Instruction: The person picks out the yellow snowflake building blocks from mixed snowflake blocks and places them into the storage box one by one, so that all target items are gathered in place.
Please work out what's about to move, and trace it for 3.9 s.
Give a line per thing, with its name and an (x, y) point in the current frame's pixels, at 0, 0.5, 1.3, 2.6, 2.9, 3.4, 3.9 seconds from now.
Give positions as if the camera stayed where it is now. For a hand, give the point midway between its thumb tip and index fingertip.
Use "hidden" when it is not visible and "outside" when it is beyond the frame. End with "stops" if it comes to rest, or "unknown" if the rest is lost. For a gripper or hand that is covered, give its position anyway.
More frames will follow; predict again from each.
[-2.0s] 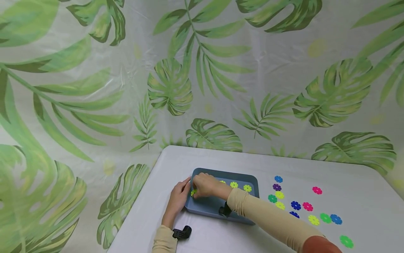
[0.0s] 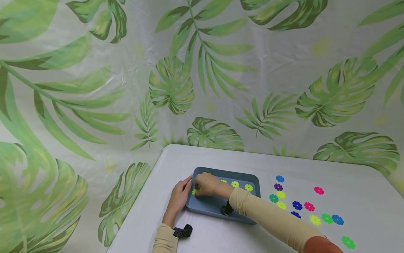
right hand: (198, 191) (204, 183) (241, 179) (283, 194) stops

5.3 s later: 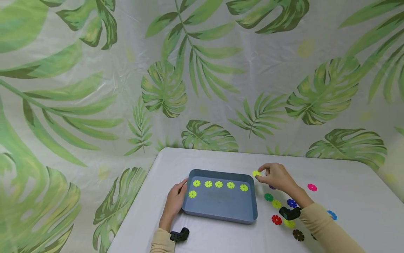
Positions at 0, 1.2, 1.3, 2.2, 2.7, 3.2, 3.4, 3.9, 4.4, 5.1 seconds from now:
yellow snowflake block: (256, 174) (221, 175) (219, 176) (205, 192) stops
right hand: (259, 174) (223, 175) (221, 176) (208, 191) (206, 195) (206, 192) (211, 187) (245, 182) (275, 185) (292, 194)

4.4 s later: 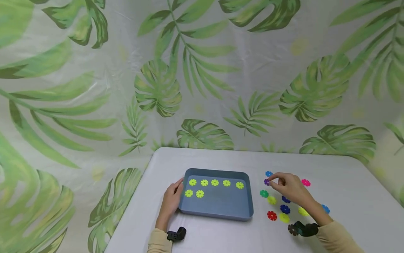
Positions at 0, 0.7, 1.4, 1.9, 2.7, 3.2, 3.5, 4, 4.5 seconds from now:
yellow snowflake block: (272, 200) (272, 200) (272, 200) (272, 200) (273, 199) (278, 192) (276, 189) (263, 181) (239, 180)
right hand: (270, 181) (286, 190) (275, 201) (273, 200) (275, 200) (280, 194) (278, 190) (265, 182) (242, 181)

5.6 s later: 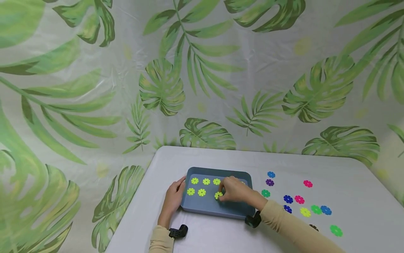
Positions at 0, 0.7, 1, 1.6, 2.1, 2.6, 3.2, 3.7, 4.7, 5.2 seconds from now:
yellow snowflake block: (306, 212) (306, 212) (306, 212) (306, 212) (306, 212) (306, 212) (306, 212) (305, 210) (292, 195) (276, 187)
right hand: (221, 195) (221, 193) (220, 194) (227, 183) (272, 183) (304, 198) (306, 212) (306, 210) (293, 197) (277, 187)

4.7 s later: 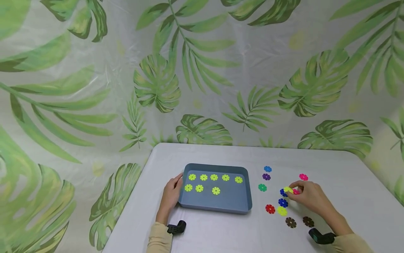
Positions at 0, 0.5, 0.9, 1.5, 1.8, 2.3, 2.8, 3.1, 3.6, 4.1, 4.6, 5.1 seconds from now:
yellow snowflake block: (288, 190) (272, 182) (256, 178) (240, 182) (234, 187) (229, 192) stops
right hand: (289, 191) (273, 182) (258, 179) (243, 183) (235, 188) (231, 192) (230, 193) (230, 194) (242, 184) (280, 188) (296, 199) (286, 210)

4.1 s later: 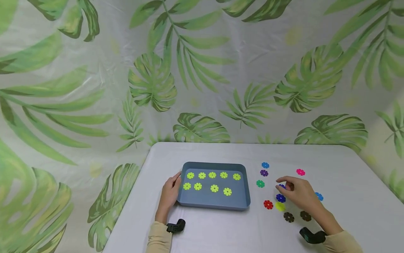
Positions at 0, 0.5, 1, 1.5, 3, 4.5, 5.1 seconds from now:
yellow snowflake block: (280, 206) (280, 206) (280, 206) (278, 203) (270, 182) (240, 186) (238, 190)
right hand: (278, 184) (293, 194) (284, 206) (284, 205) (272, 182) (243, 186) (240, 189)

